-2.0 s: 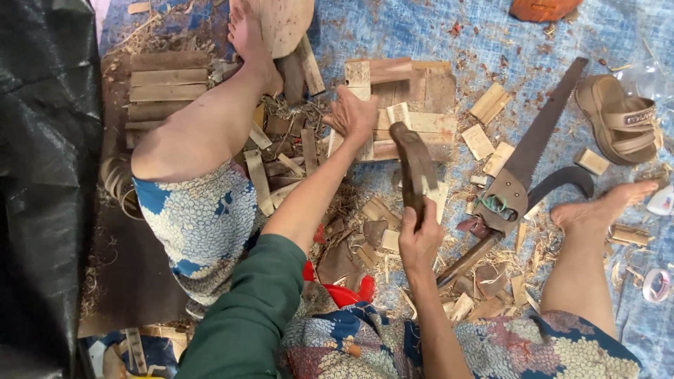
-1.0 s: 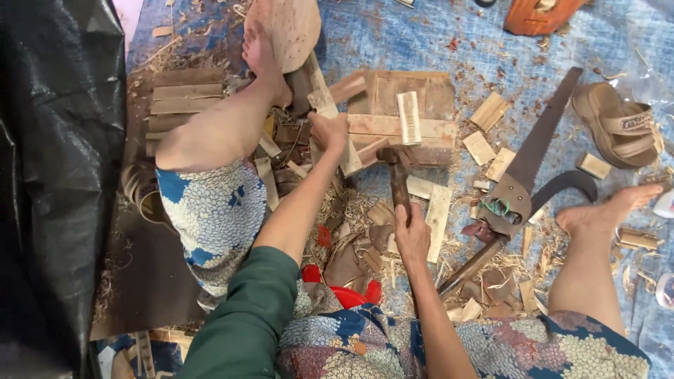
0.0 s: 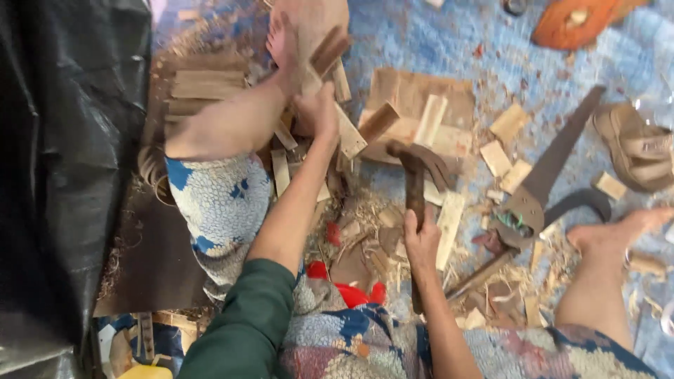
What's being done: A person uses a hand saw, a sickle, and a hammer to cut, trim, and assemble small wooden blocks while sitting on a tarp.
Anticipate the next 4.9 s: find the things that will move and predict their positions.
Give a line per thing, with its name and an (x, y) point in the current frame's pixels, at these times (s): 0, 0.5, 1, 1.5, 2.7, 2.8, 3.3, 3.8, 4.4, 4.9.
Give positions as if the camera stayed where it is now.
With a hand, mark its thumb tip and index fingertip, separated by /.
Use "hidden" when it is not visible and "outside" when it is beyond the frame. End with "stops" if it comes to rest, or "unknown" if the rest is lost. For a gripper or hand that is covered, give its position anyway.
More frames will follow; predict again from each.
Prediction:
claw hammer with wooden handle: (415, 205) (381, 236) (391, 260) (401, 273) (403, 267) (403, 267) (403, 267) (403, 267) (403, 267) (392, 257)
nailed wooden slat assembly: (326, 103) (361, 104) (379, 118) (428, 175) (378, 140) (381, 142) (388, 151) (425, 149) (381, 120) (372, 131)
short wooden slat: (378, 123) (343, 169) (395, 191) (421, 229) (401, 205) (403, 209) (423, 217) (418, 230) (402, 218) (316, 257)
left hand: (328, 79)/(311, 83) (357, 63)/(398, 63) (401, 86)/(411, 86) (452, 184)/(442, 154) (403, 116)/(396, 140) (410, 120)/(403, 141) (416, 126)/(411, 144) (460, 122)/(455, 146) (401, 93)/(398, 123) (383, 107)/(382, 117)
right hand: (410, 207)/(410, 203) (370, 231)/(382, 228) (375, 220)/(381, 212) (404, 210)/(408, 191) (404, 223)/(405, 209) (402, 229)/(403, 214) (416, 232)/(425, 226) (435, 256)/(446, 231) (403, 222)/(418, 224) (370, 231)/(371, 223)

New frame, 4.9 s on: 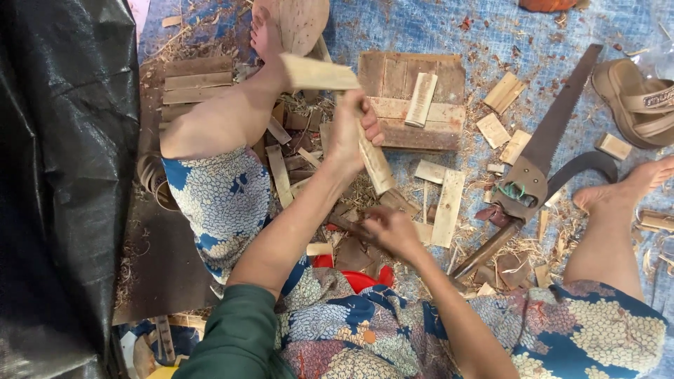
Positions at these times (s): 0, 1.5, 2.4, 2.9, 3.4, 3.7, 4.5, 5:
claw hammer with wooden handle: (385, 242) (398, 251) (398, 251) (383, 253) (406, 221) (408, 192) (394, 201) (415, 179)
nailed wooden slat assembly: (356, 121) (420, 176) (423, 174) (357, 93) (339, 101) (349, 131) (351, 137) (356, 143)
left hand: (364, 96)/(364, 106) (407, 170)/(417, 151) (388, 150)/(398, 136) (341, 128)/(332, 112) (325, 131)/(311, 118) (334, 152)/(320, 136) (328, 159)/(324, 143) (328, 161)/(326, 149)
right hand: (367, 222)/(369, 214) (415, 195)/(415, 188) (422, 200)/(414, 192) (367, 252)/(368, 235) (386, 219)/(392, 211) (392, 201)/(399, 195) (387, 186)/(391, 193) (407, 182)/(410, 175)

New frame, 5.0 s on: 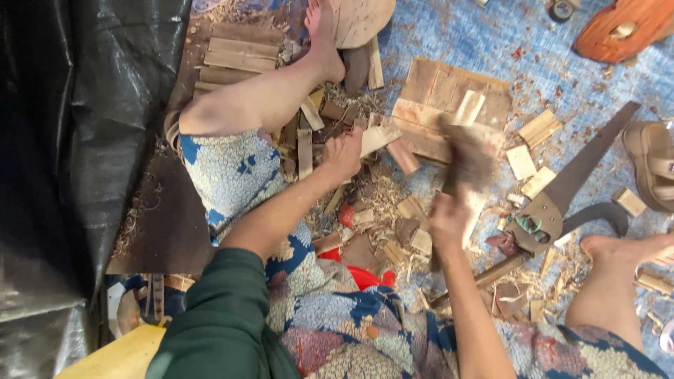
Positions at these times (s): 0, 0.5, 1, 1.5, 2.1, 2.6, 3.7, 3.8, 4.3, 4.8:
claw hammer with wooden handle: (453, 192) (475, 179) (455, 196) (457, 207) (440, 211) (443, 195) (438, 218) (465, 218) (499, 225) (494, 228)
nailed wooden slat assembly: (383, 141) (376, 142) (372, 136) (383, 143) (369, 145) (373, 143) (380, 137) (385, 135) (417, 134) (435, 131)
left hand: (352, 154)/(353, 141) (347, 162)/(347, 150) (356, 162)/(354, 149) (390, 156)/(399, 153) (341, 162)/(342, 148) (346, 165)/(345, 147) (369, 158)/(375, 148) (373, 155)/(386, 143) (409, 163)/(419, 145) (421, 160)/(425, 131)
right hand: (438, 192)/(439, 184) (464, 187)/(458, 178) (445, 184)/(441, 192) (463, 193)/(448, 204) (436, 195)/(431, 204) (424, 193)/(431, 193) (426, 212)/(431, 211) (459, 209)/(462, 210) (494, 210)/(506, 217) (485, 225)/(508, 225)

